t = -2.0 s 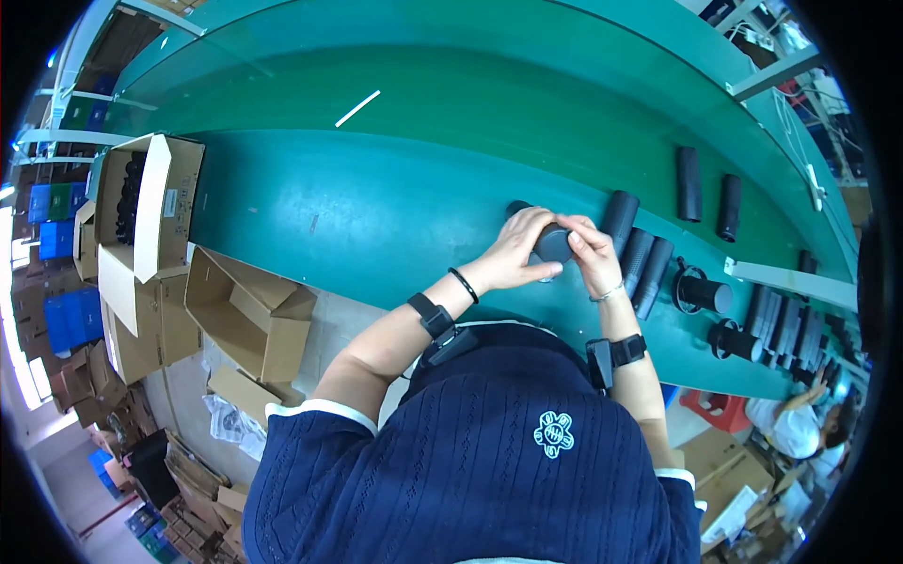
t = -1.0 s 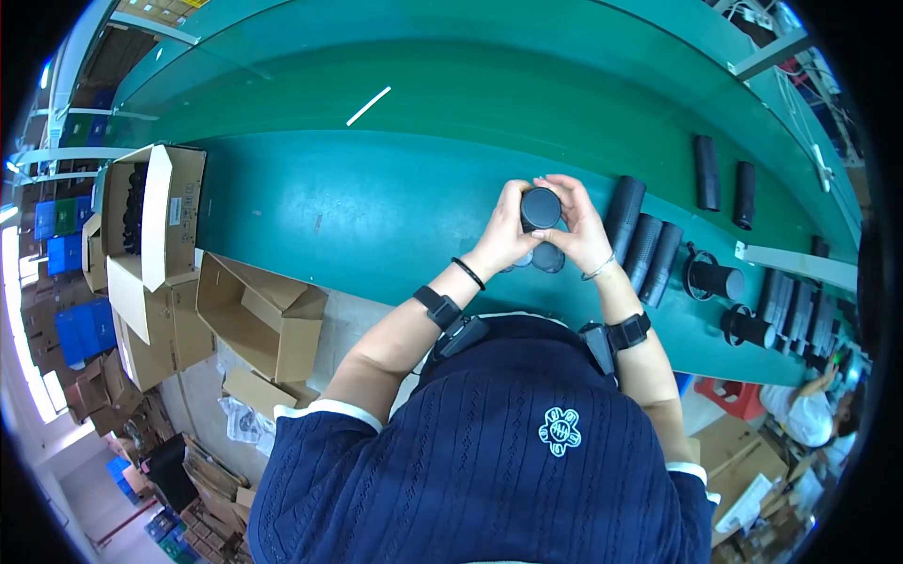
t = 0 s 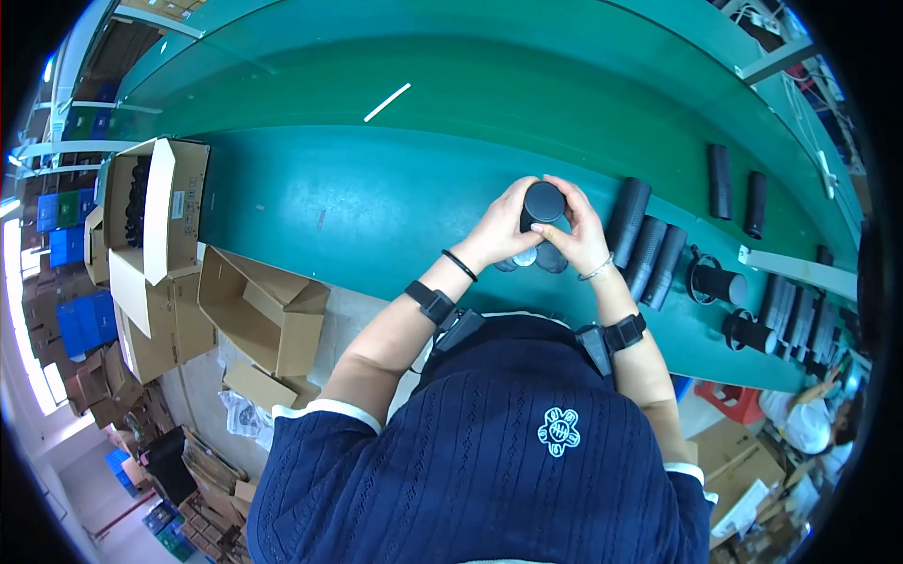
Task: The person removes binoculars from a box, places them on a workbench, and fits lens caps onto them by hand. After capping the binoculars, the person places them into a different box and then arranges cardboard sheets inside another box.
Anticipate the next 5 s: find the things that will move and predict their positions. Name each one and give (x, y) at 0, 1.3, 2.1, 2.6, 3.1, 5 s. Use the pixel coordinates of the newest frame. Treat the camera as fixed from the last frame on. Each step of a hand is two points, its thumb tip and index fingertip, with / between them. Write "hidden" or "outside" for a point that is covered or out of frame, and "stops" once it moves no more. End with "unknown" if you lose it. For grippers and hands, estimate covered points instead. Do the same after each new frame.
black cylindrical tube: (536, 216) (547, 210) (479, 233) (447, 238) (482, 280) (469, 263)
round black lens cap: (545, 202) (569, 202) (579, 267) (575, 275) (571, 281) (571, 281)
round black lens cap: hidden (521, 269) (521, 269) (520, 269) (538, 214) (498, 257)
left hand: (545, 224)/(541, 185) (557, 234)/(565, 184) (486, 225)/(486, 180) (464, 227)/(450, 191) (505, 285)/(517, 233) (515, 269)/(512, 235)
right hand: (535, 229)/(547, 176) (568, 229)/(565, 181) (592, 254)/(584, 250) (534, 257)/(534, 250) (550, 220)/(555, 215) (513, 277)/(500, 239)

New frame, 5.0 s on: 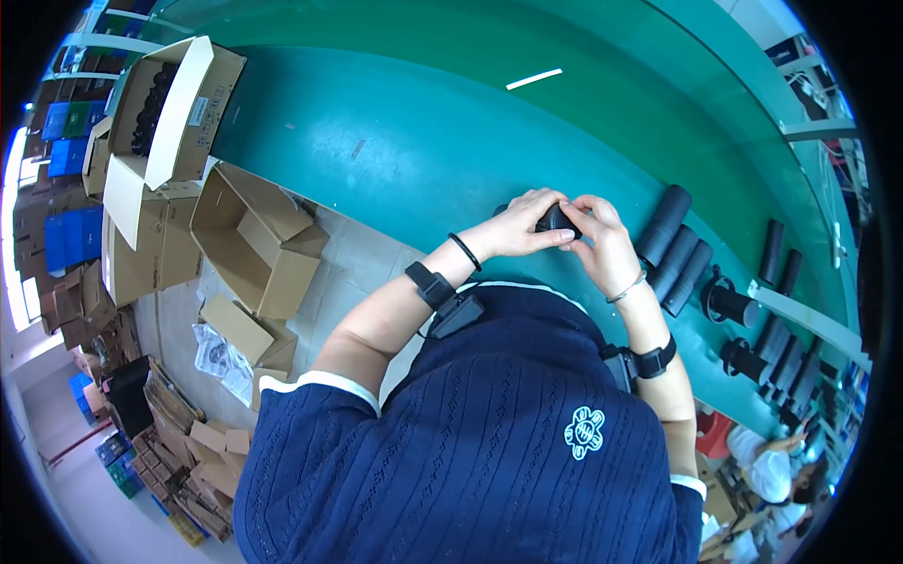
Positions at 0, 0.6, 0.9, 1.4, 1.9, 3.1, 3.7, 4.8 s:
black cylindrical tube: (536, 219) (529, 218) (541, 212) (551, 198) (628, 192) (741, 172) (757, 193) (757, 193)
black cylindrical tube: (663, 224) (663, 224) (663, 224) (663, 224) (663, 224) (652, 222) (625, 205) (625, 191)
round black lens cap: (563, 220) (552, 228) (544, 212) (514, 169) (567, 173) (743, 132) hidden hidden
left hand: (569, 239)/(568, 206) (559, 239)/(563, 188) (560, 230)/(559, 182) (522, 144)/(551, 150) (565, 133)/(597, 151) (678, 198)/(656, 166) (635, 222)/(652, 181) (648, 214)/(651, 172)
right hand: (566, 246)/(565, 204) (556, 220)/(545, 204) (555, 204)/(545, 195) (558, 244)/(565, 192) (631, 230)/(646, 187) (714, 198)/(738, 199) (708, 185)/(704, 180) (664, 197)/(658, 177)

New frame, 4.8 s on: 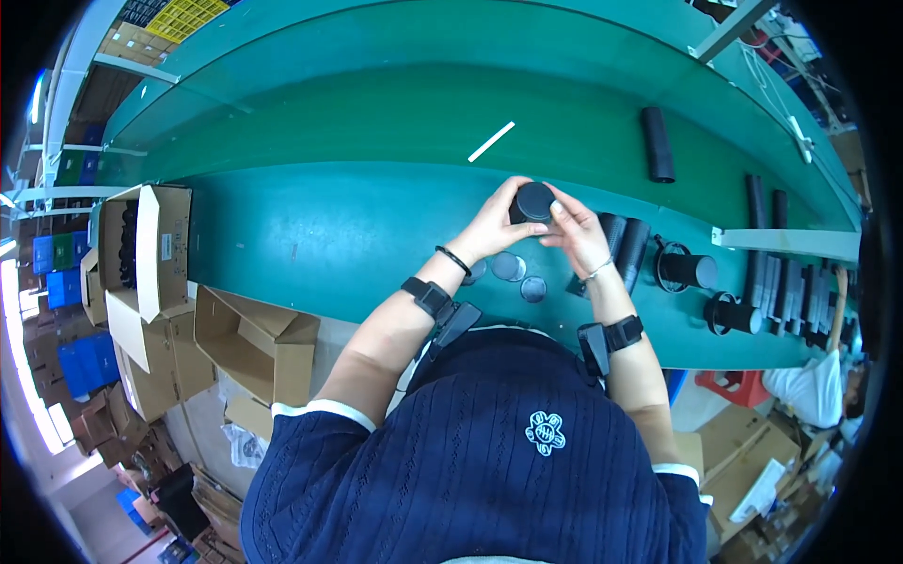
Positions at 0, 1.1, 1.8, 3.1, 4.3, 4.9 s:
black cylindrical tube: (529, 206) (533, 208) (525, 217) (519, 223) (638, 128) (684, 143)
black cylindrical tube: (604, 247) (604, 247) (604, 247) (604, 247) (604, 247) (574, 244)
left hand: (545, 225)/(537, 181) (543, 228)/(541, 191) (548, 201)/(548, 183) (540, 239)/(537, 206) (500, 192)/(513, 181) (586, 234)/(575, 208)
right hand: (555, 201)/(548, 182) (527, 223)/(547, 185) (559, 199)/(550, 173) (551, 224)/(545, 201) (624, 155)/(651, 150) (592, 251)/(602, 224)

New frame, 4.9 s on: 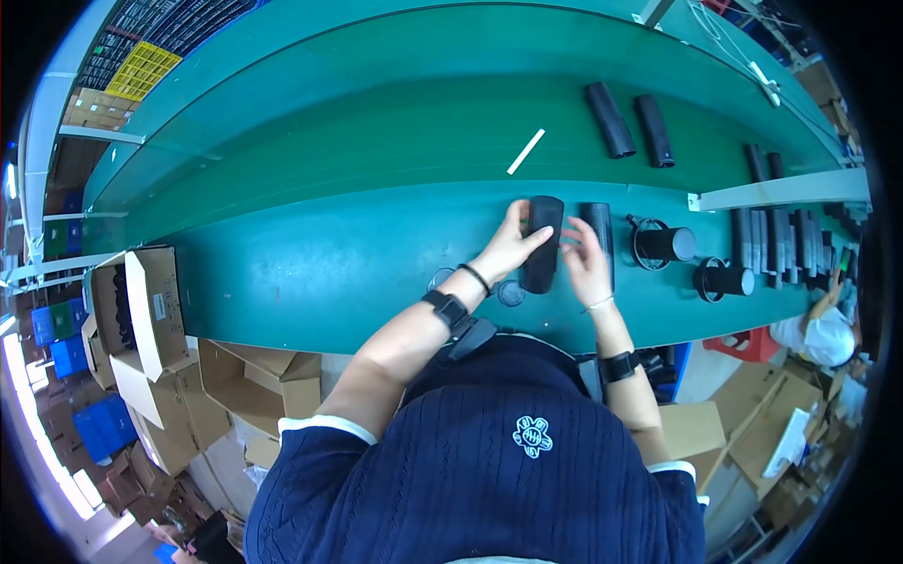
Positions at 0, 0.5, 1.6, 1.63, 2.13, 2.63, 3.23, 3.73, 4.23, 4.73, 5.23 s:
black cylindrical tube: (540, 244) (503, 246) (489, 223) (485, 212) (563, 112) stops
black cylindrical tube: (598, 237) (598, 237) (598, 237) (598, 237) (598, 237) (526, 233) (500, 222) (500, 234) (498, 256) (496, 224) (474, 219)
left hand: (551, 231)/(538, 207) (515, 259)/(511, 217) (439, 188)/(466, 177) (431, 185)/(455, 172) (437, 212)/(446, 202) (539, 257)/(534, 209) (508, 221)/(503, 199) (514, 239)/(511, 211) (494, 267)/(497, 231) (500, 208)/(505, 192) (421, 190)/(449, 179)
right hand: (561, 247)/(567, 217) (537, 237)/(520, 220) (513, 257)/(516, 200) (513, 245)/(520, 189) (572, 175)/(589, 133) (544, 255)/(544, 210) (529, 212)/(520, 202) (522, 230)/(512, 210) (518, 271)/(514, 242) (520, 207)/(508, 190) (482, 257)/(482, 191)

